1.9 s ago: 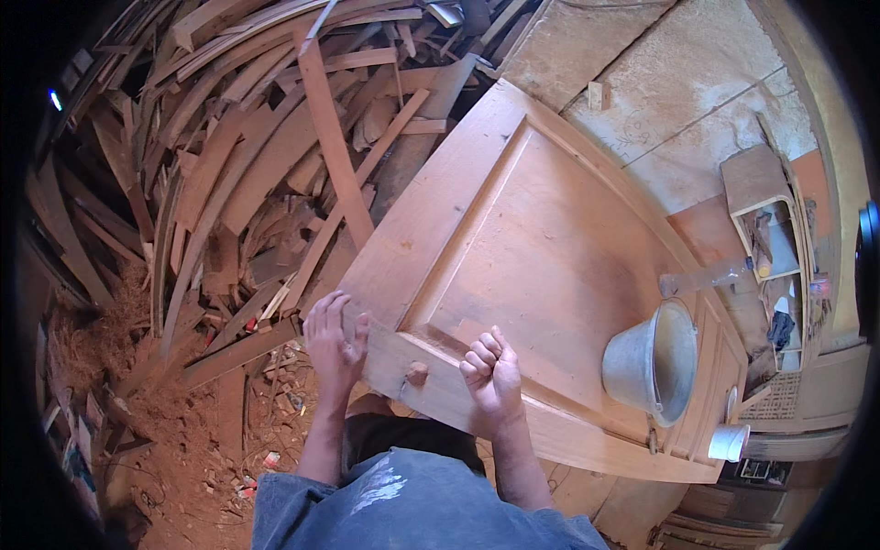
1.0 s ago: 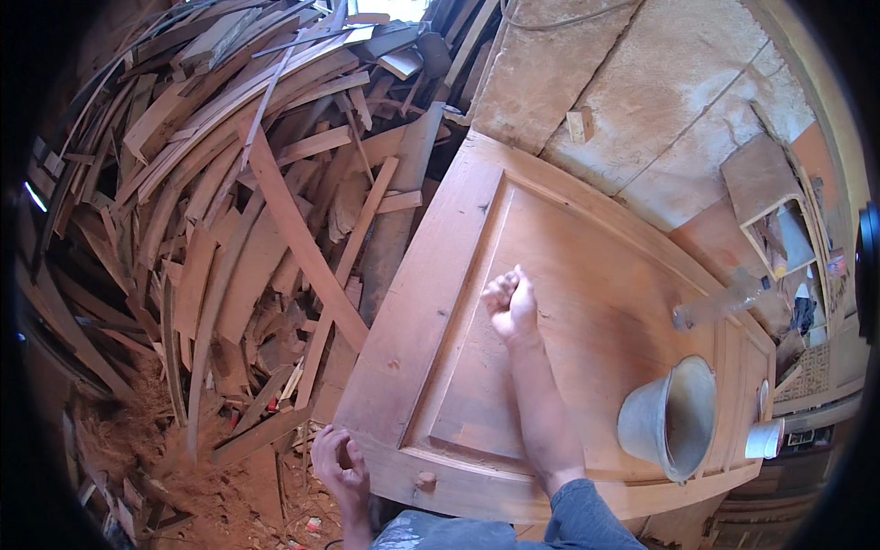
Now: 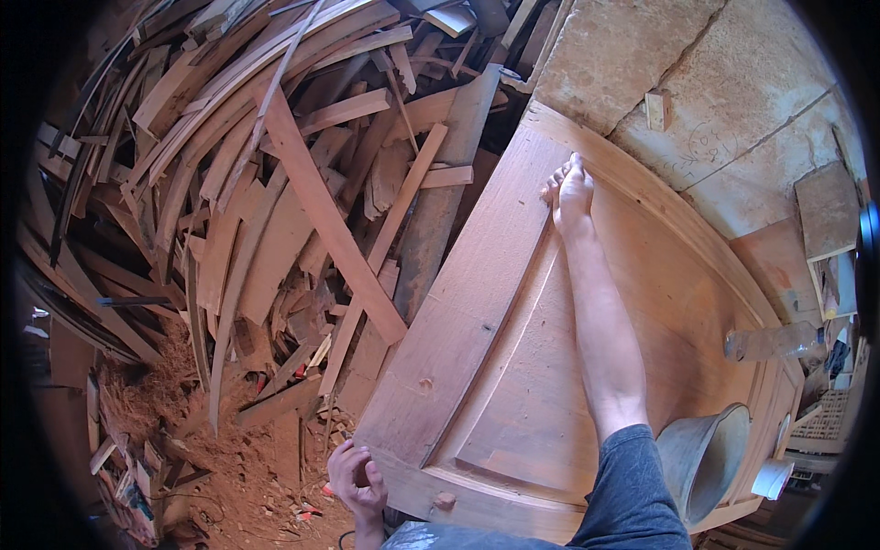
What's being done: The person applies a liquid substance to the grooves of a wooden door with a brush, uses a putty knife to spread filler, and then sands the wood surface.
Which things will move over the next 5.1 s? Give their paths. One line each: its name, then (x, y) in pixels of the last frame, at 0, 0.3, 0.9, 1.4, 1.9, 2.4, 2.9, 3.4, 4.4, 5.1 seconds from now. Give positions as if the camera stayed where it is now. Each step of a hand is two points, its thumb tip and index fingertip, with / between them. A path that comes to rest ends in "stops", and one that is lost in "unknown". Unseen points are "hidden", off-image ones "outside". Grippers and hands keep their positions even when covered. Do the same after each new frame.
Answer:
left hand: (371, 462)/(365, 456) (371, 462)/(364, 455) (362, 450)/(359, 442) (362, 448)/(357, 441) (360, 448)/(356, 441) (367, 449)/(363, 444) (356, 439)/(341, 427) (377, 478)/(347, 454) (579, 544)/(575, 541) (607, 543)/(594, 534)
right hand: (576, 153)/(569, 176) (582, 159)/(576, 180) (635, 295)/(630, 321) (749, 486)/(730, 495) (712, 458)/(712, 454) (731, 460)/(735, 453) (713, 474)/(721, 473) (703, 510)/(712, 507) (826, 280)/(831, 271) (819, 390)/(814, 388)

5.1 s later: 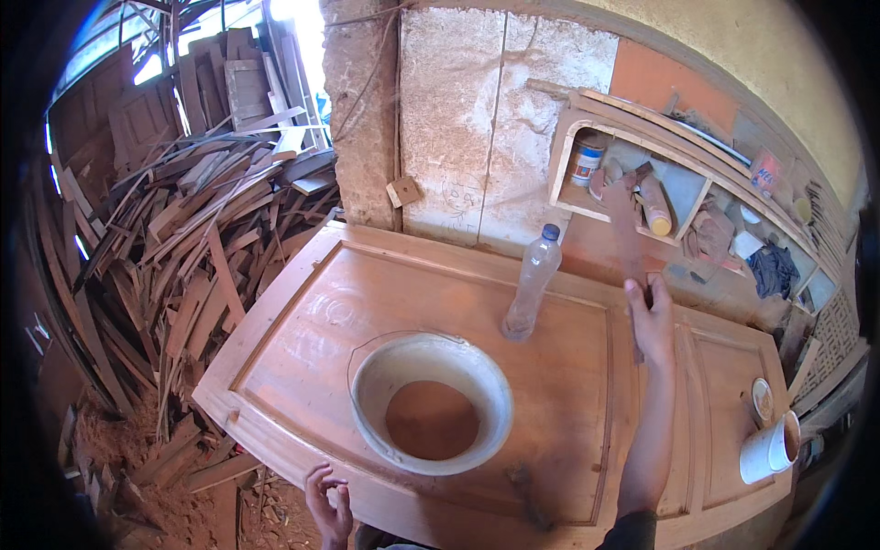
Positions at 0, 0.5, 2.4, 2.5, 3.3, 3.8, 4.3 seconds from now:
flat brown wooden strip: (630, 264) (176, 390) (202, 413) (203, 412) (205, 412) (210, 411) (203, 416)
left hand: (340, 487)/(327, 472) (281, 467)/(285, 450) (263, 494)/(273, 499) (263, 493)/(272, 499) (266, 500)/(275, 505) (268, 492)/(276, 496) (266, 493)/(275, 497)
right hand: (633, 279)/(635, 288) (356, 450)/(357, 436) (276, 446)/(267, 425) (275, 445)/(266, 424) (266, 443)/(255, 422) (274, 440)/(269, 420) (266, 445)/(260, 426)

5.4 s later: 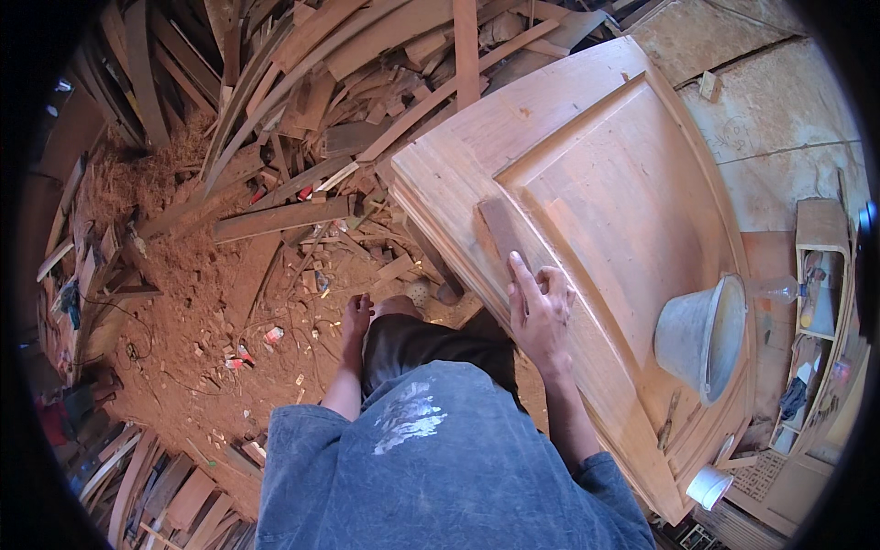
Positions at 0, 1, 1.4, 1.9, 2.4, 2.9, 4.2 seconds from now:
flat brown wooden strip: (516, 258) (513, 258) (527, 271) (509, 267) (509, 283) (498, 263) (485, 260)
right hand: (517, 291)/(518, 261) (518, 291)/(516, 260) (526, 302)/(527, 272) (517, 300)/(513, 272) (516, 312)/(512, 282) (506, 294)/(501, 263) (494, 291)/(488, 260)

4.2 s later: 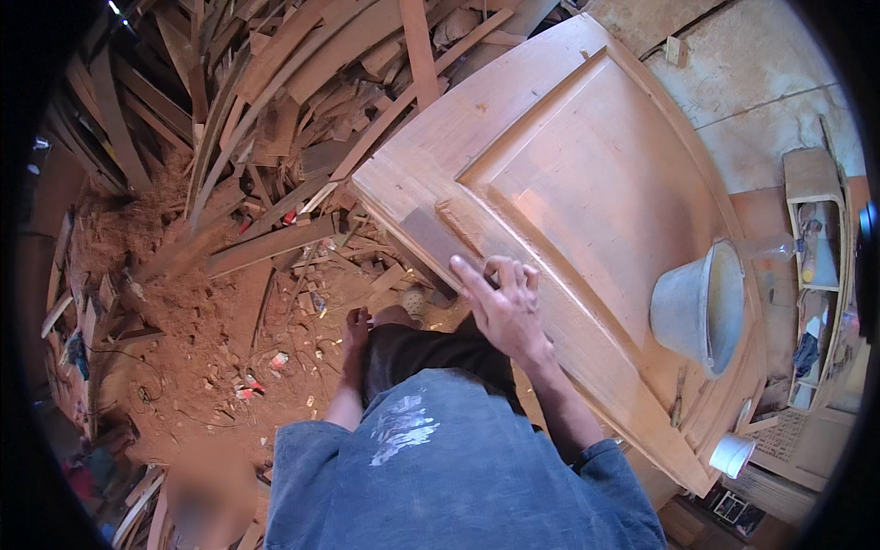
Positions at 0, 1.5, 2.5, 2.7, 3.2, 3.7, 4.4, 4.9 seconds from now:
flat brown wooden strip: (458, 263) (460, 263) (474, 249) (463, 262) (477, 254) (481, 252) stops
right hand: (472, 292)/(460, 262) (475, 290)/(464, 260) (479, 278)/(471, 247) (477, 284)/(466, 256) (481, 278)/(471, 248) stops

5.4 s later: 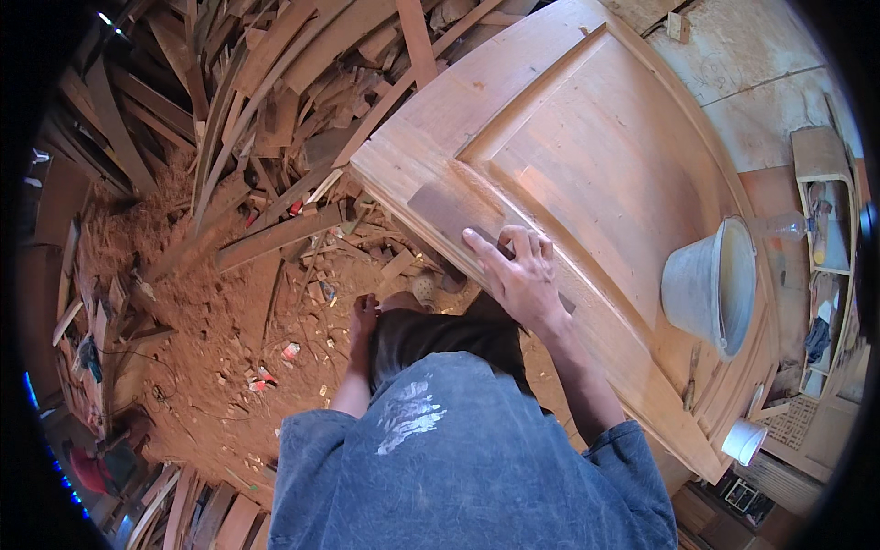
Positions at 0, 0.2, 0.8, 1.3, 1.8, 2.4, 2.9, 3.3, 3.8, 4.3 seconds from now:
flat brown wooden strip: (481, 239) (490, 226) (488, 236) (498, 222) (490, 229) (491, 223) (483, 238) (489, 229) (493, 235) (614, 243)
right hand: (490, 260)/(476, 233) (492, 248)/(480, 219) (494, 253)/(480, 225) (497, 244)/(484, 215) (492, 249)/(479, 221) (489, 246)/(479, 217) (482, 255)/(470, 227) (489, 246)/(477, 218) (496, 249)/(481, 224) (609, 259)/(616, 232)

